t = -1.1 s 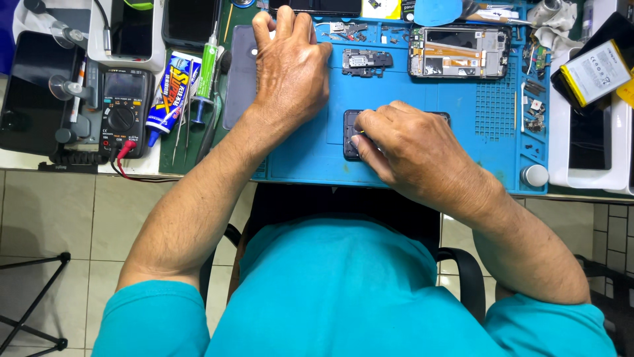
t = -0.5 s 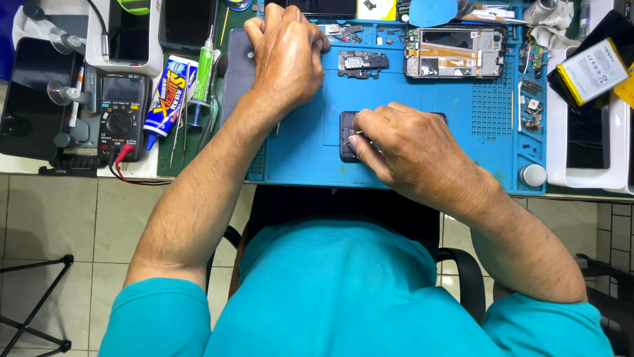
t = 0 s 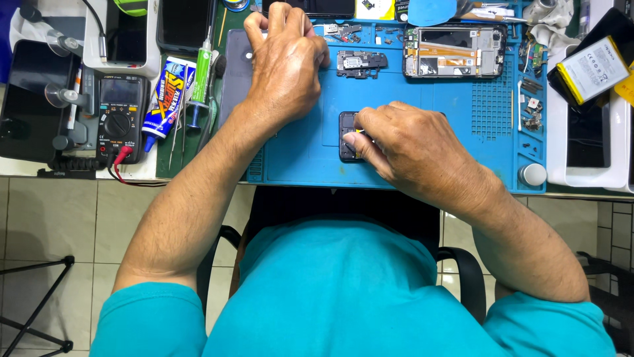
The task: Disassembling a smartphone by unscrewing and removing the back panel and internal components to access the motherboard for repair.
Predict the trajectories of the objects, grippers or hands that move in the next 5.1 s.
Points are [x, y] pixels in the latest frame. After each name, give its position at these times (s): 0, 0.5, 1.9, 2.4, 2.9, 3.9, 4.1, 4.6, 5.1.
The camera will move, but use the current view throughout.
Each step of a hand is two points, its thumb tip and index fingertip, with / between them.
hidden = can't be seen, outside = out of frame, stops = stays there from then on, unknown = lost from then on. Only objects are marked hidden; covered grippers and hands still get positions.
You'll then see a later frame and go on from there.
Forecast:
silver precision screwdriver: hidden [350, 132] [380, 109] [395, 132] [388, 143] hidden hidden [378, 132] [392, 126]
left hand: [312, 63]/[324, 66] [295, 67]/[301, 66] [337, 113]/[321, 125] [317, 71]/[309, 65] [301, 96]/[318, 92] [326, 145]/[333, 135] [326, 145]/[333, 138] [343, 140]/[337, 144] [295, 66]/[308, 73]
right hand: [351, 139]/[375, 137] [351, 141]/[346, 129] [363, 112]/[378, 93] [380, 140]/[392, 113] [377, 151]/[379, 135] [353, 162]/[355, 140] [362, 162]/[349, 147] [366, 140]/[366, 132] [382, 131]/[386, 123]

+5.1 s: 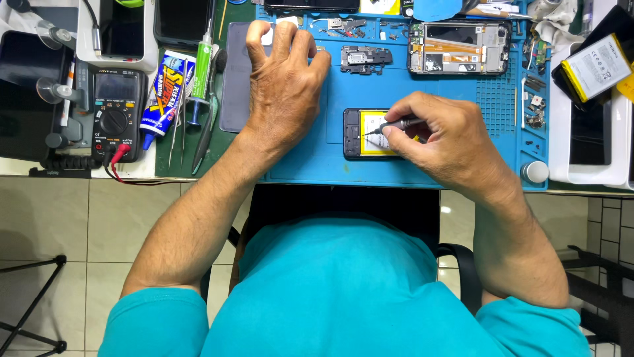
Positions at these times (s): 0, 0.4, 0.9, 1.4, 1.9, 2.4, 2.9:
silver precision screwdriver: [398, 125] [392, 126] [382, 123] [372, 121] [372, 126] [378, 116] [500, 110]
left hand: [298, 63]/[312, 70] [323, 82]/[315, 81] [338, 132]/[333, 128] [330, 130]/[330, 127] [331, 130]/[330, 126] [350, 128]/[346, 125] [308, 66]/[320, 69]
right hand: [388, 130]/[392, 122] [383, 132]/[387, 124] [368, 140]/[336, 107] [380, 141]/[346, 108] [374, 145]/[353, 121] [373, 123]/[373, 113] [508, 104]/[499, 100]

